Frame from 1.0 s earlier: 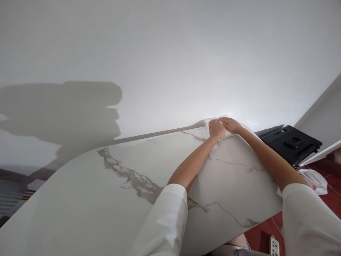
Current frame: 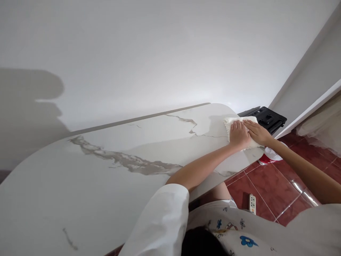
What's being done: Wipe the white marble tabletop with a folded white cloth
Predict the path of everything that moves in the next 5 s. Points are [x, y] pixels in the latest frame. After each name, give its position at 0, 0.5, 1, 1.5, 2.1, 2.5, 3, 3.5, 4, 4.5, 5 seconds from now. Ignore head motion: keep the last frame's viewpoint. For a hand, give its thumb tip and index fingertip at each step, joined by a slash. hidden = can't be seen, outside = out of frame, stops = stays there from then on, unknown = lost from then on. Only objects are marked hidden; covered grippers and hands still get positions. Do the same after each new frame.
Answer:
white scalloped-edge cloth: [243, 134] [226, 164] [115, 230] outside [35, 168] [79, 144] [67, 173] [24, 249] [92, 205] [95, 155] [105, 136]
left hand: [247, 130]/[242, 121] [228, 165]/[224, 149] [103, 230]/[118, 198] outside [13, 164]/[32, 152] [63, 138]/[75, 131] [52, 166]/[69, 153] [0, 247]/[29, 210] [77, 203]/[91, 182] [78, 152]/[88, 141] [93, 131]/[102, 126]
right hand: [247, 130]/[241, 122] [229, 165]/[219, 149] [110, 235]/[105, 208] outside [10, 167]/[21, 158] [66, 141]/[71, 133] [54, 173]/[63, 154] outside/[17, 220] [87, 209]/[81, 190] [84, 155]/[83, 145] [100, 134]/[99, 127]

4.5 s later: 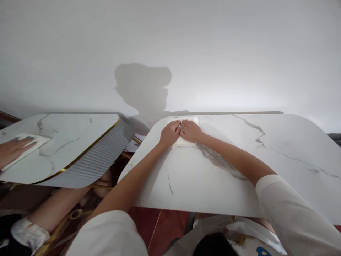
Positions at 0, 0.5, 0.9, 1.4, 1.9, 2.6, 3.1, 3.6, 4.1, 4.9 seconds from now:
white scalloped-edge cloth: [184, 132] [190, 120] [200, 123] [194, 151] [197, 187] [215, 141] [211, 120] [222, 124] [220, 153] [253, 167]
left hand: [178, 127]/[183, 122] [186, 116]/[189, 113] [197, 119]/[200, 115] [190, 145]/[194, 137] [193, 178]/[196, 164] [212, 136]/[214, 129] [209, 116]/[212, 114] [221, 121]/[223, 117] [219, 148]/[221, 138] [249, 162]/[248, 148]
right hand: [181, 131]/[180, 124] [189, 119]/[188, 114] [199, 123]/[199, 115] [192, 151]/[193, 138] [196, 188]/[195, 168] [215, 140]/[211, 130] [211, 119]/[208, 113] [223, 125]/[220, 117] [222, 153]/[218, 141] [255, 169]/[245, 152]

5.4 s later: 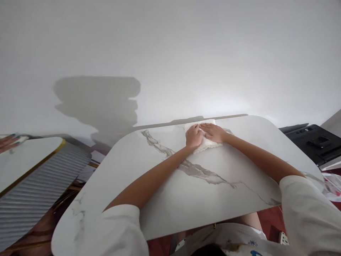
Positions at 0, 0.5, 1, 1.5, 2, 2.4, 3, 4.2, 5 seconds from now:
white scalloped-edge cloth: [204, 135] [208, 125] [224, 135] [241, 178] [263, 174] [238, 141] [234, 122] [284, 171] [264, 129]
left hand: [199, 130]/[201, 125] [206, 120]/[208, 120] [223, 132]/[223, 125] [237, 176]/[235, 157] [266, 172]/[261, 154] [241, 137]/[238, 129] [237, 119]/[236, 117] [294, 169]/[282, 153] [270, 126]/[265, 119]
right hand: [204, 135]/[199, 127] [209, 123]/[204, 118] [226, 136]/[221, 127] [245, 182]/[233, 163] [269, 170]/[260, 154] [243, 137]/[239, 130] [238, 120]/[234, 115] [293, 168]/[281, 154] [271, 126]/[263, 120]

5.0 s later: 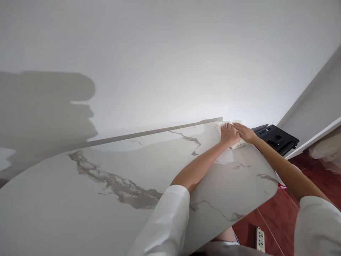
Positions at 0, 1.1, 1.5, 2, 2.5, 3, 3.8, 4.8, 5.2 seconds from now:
white scalloped-edge cloth: [232, 134] [177, 174] [173, 175] [152, 204] [164, 212] [155, 183] [138, 192] outside outside
left hand: [236, 131]/[232, 125] [175, 179]/[176, 160] [163, 200]/[174, 190] [104, 163]/[113, 160] [131, 180]/[114, 196] [137, 169]/[137, 163] [101, 172]/[90, 161] outside outside

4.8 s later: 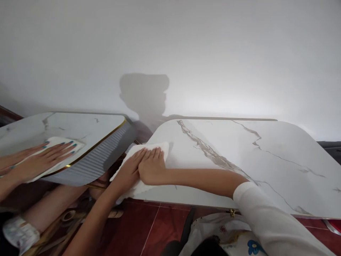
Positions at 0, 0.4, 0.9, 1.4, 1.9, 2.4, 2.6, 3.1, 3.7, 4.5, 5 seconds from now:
white scalloped-edge cloth: [144, 168] [154, 141] [169, 126] [185, 125] [172, 153] [163, 192] [180, 183] [187, 135] [194, 124] [185, 169] [202, 182]
left hand: [144, 164]/[151, 150] [152, 137]/[156, 129] [169, 123]/[172, 117] [184, 124]/[187, 118] [172, 151]/[176, 141] [166, 187]/[171, 168] [181, 176]/[184, 160] [187, 132]/[188, 124] [195, 120]/[197, 115] [185, 168]/[191, 153] [204, 176]/[207, 159]
right hand: [145, 163]/[150, 151] [154, 137]/[157, 128] [171, 123]/[174, 117] [186, 125]/[189, 118] [172, 156]/[175, 144] [169, 197]/[169, 176] [184, 184]/[183, 166] [189, 134]/[188, 125] [197, 122]/[197, 116] [186, 176]/[188, 158] [207, 184]/[206, 165]

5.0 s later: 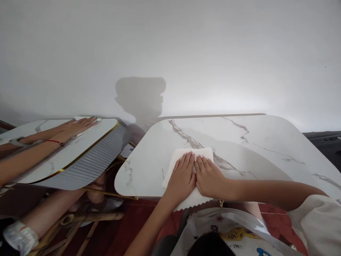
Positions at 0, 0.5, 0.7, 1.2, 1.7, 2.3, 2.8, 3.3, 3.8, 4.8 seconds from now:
white scalloped-edge cloth: [191, 176] [193, 138] [194, 128] [205, 123] [205, 137] [210, 180] [227, 161] [213, 134] [220, 121] [225, 176]
left hand: [193, 171]/[196, 154] [196, 135]/[197, 126] [196, 125]/[197, 118] [206, 121]/[206, 114] [208, 135]/[208, 127] [215, 179]/[214, 160] [232, 159]/[228, 145] [214, 129]/[213, 122] [222, 117]/[223, 114] [230, 171]/[229, 156]
right hand: [196, 178]/[194, 161] [198, 137]/[196, 128] [198, 127]/[197, 119] [209, 122]/[207, 115] [211, 138]/[209, 129] [221, 182]/[213, 164] [234, 161]/[227, 148] [217, 130]/[214, 124] [224, 118]/[222, 113] [235, 173]/[227, 158]

